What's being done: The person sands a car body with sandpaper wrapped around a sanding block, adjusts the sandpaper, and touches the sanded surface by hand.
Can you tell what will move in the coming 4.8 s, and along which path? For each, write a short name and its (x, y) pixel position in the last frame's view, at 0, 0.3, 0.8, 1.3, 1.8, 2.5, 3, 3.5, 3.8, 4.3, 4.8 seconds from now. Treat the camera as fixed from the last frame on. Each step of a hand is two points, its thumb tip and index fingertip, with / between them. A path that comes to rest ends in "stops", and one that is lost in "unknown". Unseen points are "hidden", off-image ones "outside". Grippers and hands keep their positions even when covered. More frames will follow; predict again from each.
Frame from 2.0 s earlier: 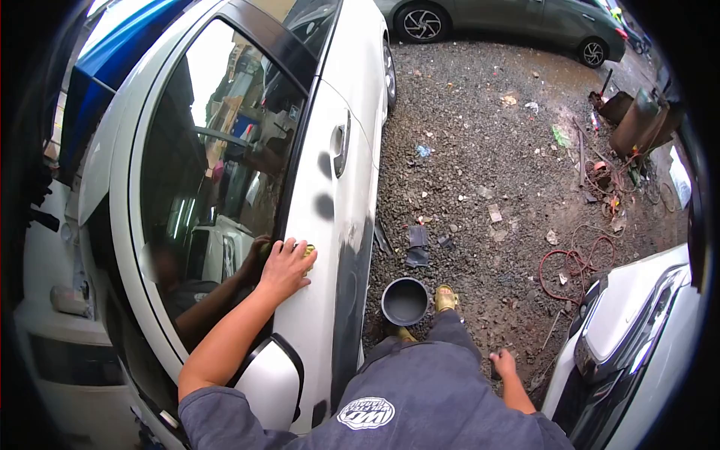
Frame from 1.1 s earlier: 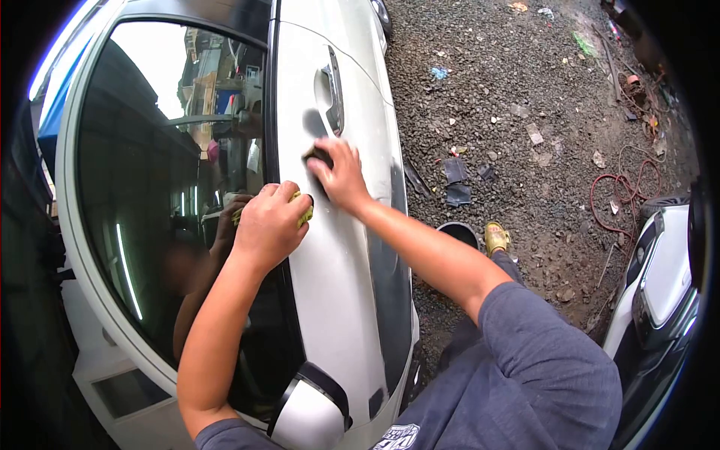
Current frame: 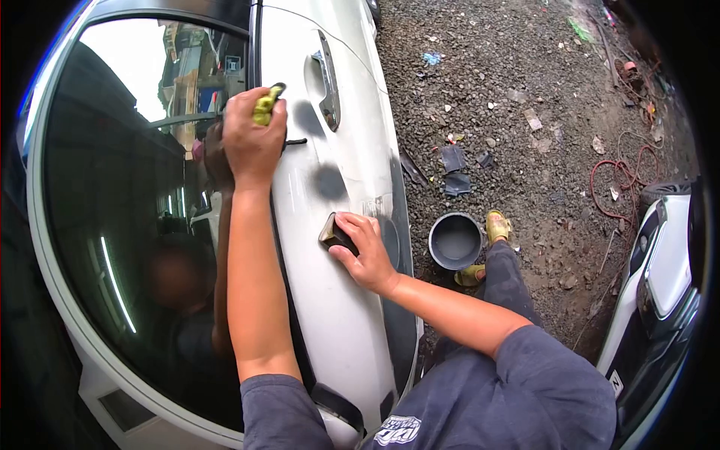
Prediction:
yellow and black cloth: (267, 105) (290, 111) (287, 109) (285, 106) (285, 107) (286, 105) (286, 106) (283, 103) stops
dark sandpaper sheet: (339, 235) (327, 185) (341, 230) (349, 246) (353, 208) (351, 201) (342, 156) (317, 162) (312, 150) (303, 153) (313, 229)
pale sanding block: (335, 233) (325, 183) (338, 228) (346, 244) (350, 207) (348, 199) (340, 154) (314, 159) (310, 148) (303, 153) (309, 230)
left hand: (280, 105)/(268, 93) (299, 114)/(288, 96) (298, 110)/(282, 98) (299, 105)/(282, 93) (300, 107)/(283, 97) (301, 106)/(285, 96) (300, 106)/(284, 97) (295, 101)/(280, 92) stops
right hand: (328, 239)/(335, 206) (319, 199)/(325, 167) (334, 244)/(338, 212) (343, 262)/(345, 232) (344, 222)/(348, 193) (339, 212)/(351, 188) (331, 165)/(343, 145) (311, 181)/(318, 152) (307, 167)/(311, 139) (310, 176)/(299, 146) (323, 238)/(302, 223)

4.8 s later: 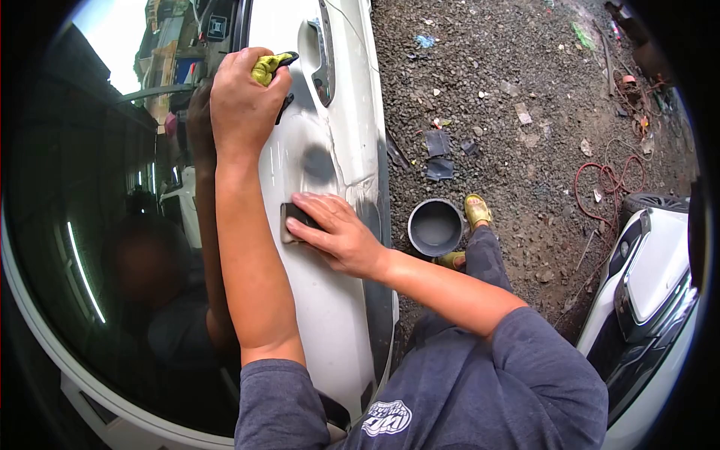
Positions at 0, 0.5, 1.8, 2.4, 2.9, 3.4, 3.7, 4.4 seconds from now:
dark sandpaper sheet: (299, 219) (297, 153) (296, 216) (329, 143) (339, 192) (339, 179) (340, 191) (343, 204)
pale sanding block: (295, 220) (295, 153) (294, 216) (327, 140) (336, 188) (336, 176) (337, 190) (340, 203)
right hand: (309, 230)/(287, 214) (307, 173)/(295, 145) (296, 234)/(292, 196) (319, 153)/(330, 122) (334, 204)/(337, 173) (338, 199)/(337, 168) (338, 207)/(336, 178) (342, 224)/(337, 196)

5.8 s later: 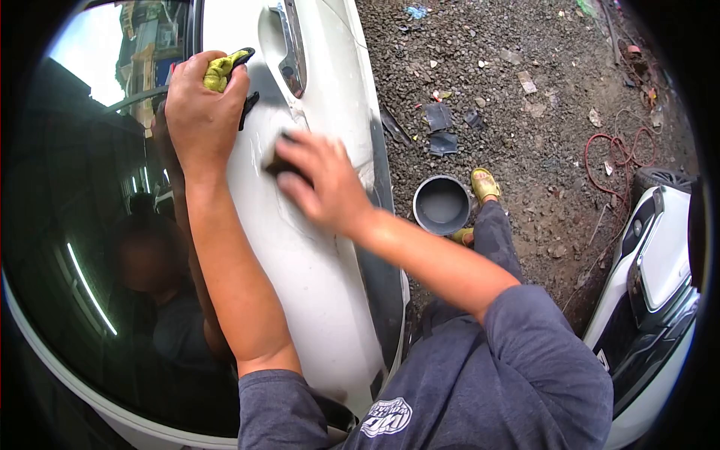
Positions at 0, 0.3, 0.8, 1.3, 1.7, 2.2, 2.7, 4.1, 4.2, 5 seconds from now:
yellow and black cloth: (225, 70) (217, 69) (213, 71) (215, 69) (233, 73) (279, 120) (424, 229) (592, 282) stops
dark sandpaper sheet: (283, 162) (260, 113) (254, 195) (270, 195) (285, 156) (468, 202) (617, 164) (616, 210) (591, 219) (588, 255)
pale sanding block: (280, 161) (258, 111) (250, 196) (268, 196) (281, 156) (466, 201) (617, 164) (627, 191) (618, 158) (616, 245)
left hand: (239, 67)/(222, 59) (229, 65)/(213, 56) (221, 67)/(208, 57) (224, 68)/(213, 57) (235, 72)/(234, 52) (271, 114)/(277, 112) (431, 229)/(426, 225) (609, 219)/(604, 211) (596, 227)/(587, 226) (602, 250)/(580, 235)
right hand: (284, 189)/(280, 150) (263, 138)/(261, 100) (267, 216)/(250, 193) (290, 215)/(268, 197) (293, 182)/(284, 152) (475, 216)/(470, 194) (620, 150)/(618, 130) (636, 170)/(610, 153) (624, 142)/(599, 134) (610, 269)/(624, 217)

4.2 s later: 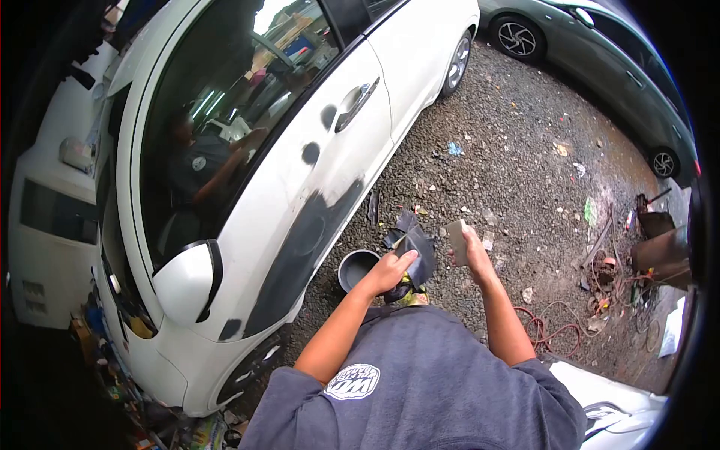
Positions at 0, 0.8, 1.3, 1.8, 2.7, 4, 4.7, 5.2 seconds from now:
yellow and black cloth: (399, 292) (399, 288) (365, 282) (343, 219) (303, 106) (290, 172) (277, 193) (277, 193)
dark sandpaper sheet: (416, 254) (397, 254) (408, 237) (356, 194) (326, 116) (322, 122) (325, 113) (313, 118)
pale sanding block: (458, 242) (413, 251) (387, 252) (354, 190) (326, 116) (322, 122) (325, 113) (313, 118)
left hand: (414, 254)/(416, 264) (408, 259)/(406, 259) (377, 250)/(385, 250) (356, 196)/(345, 203) (304, 110)/(308, 102) (281, 182)/(303, 163) (267, 202)/(286, 182) (269, 202)/(287, 182)
right hand: (461, 229)/(452, 227) (408, 269)/(420, 235) (408, 225)/(396, 221) (356, 209)/(364, 187) (313, 126)/(330, 113) (314, 135)/(327, 121) (316, 121)/(330, 112) (307, 129)/(317, 116)

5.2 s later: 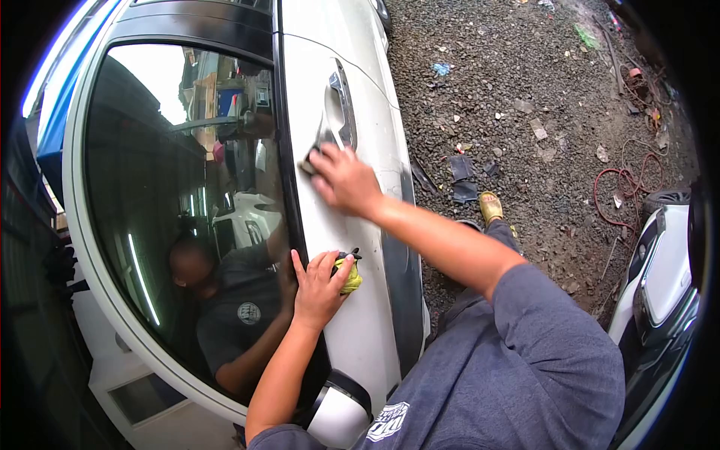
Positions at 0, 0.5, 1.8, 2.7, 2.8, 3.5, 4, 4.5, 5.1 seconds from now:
dark sandpaper sheet: (313, 162) (318, 113) (343, 175) (345, 175) (328, 141) (347, 174) (333, 169) (323, 128) (323, 172)
pale sanding block: (313, 162) (318, 113) (343, 175) (345, 175) (328, 141) (347, 174) (333, 169) (323, 128) (323, 172)
right hand: (317, 178)/(315, 154) (315, 127)/(321, 108) (338, 187)/(343, 161) (340, 187)/(346, 162) (324, 154)/(331, 131) (342, 185)/(348, 163) (333, 186)/(338, 161) (320, 144)/(328, 123) (325, 190)/(326, 165)

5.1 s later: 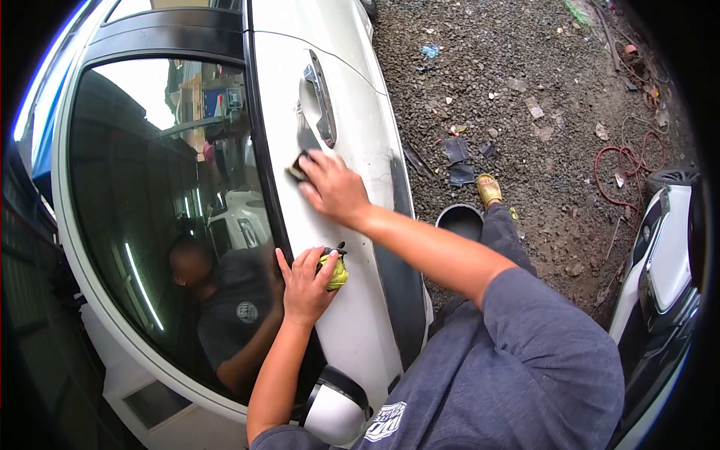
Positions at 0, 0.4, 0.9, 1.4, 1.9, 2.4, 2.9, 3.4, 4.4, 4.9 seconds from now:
yellow and black cloth: (334, 269) (334, 268) (334, 268) (334, 267) (334, 267) (334, 268) (334, 268) (332, 268) (604, 185) hidden
dark sandpaper sheet: (300, 168) (291, 135) (291, 139) (291, 149) (300, 128) (319, 161) (321, 165) (365, 212) (610, 208) hidden
pale sanding block: (300, 168) (291, 135) (291, 139) (291, 149) (300, 128) (319, 161) (321, 165) (365, 209) (610, 208) hidden
right hand: (304, 186)/(303, 161) (294, 153)/(295, 129) (293, 154)/(296, 130) (294, 168)/(295, 142) (302, 146)/(306, 122) (317, 175)/(324, 151) (320, 179)/(325, 158) (371, 223)/(364, 185) (610, 203)/(604, 174) unknown

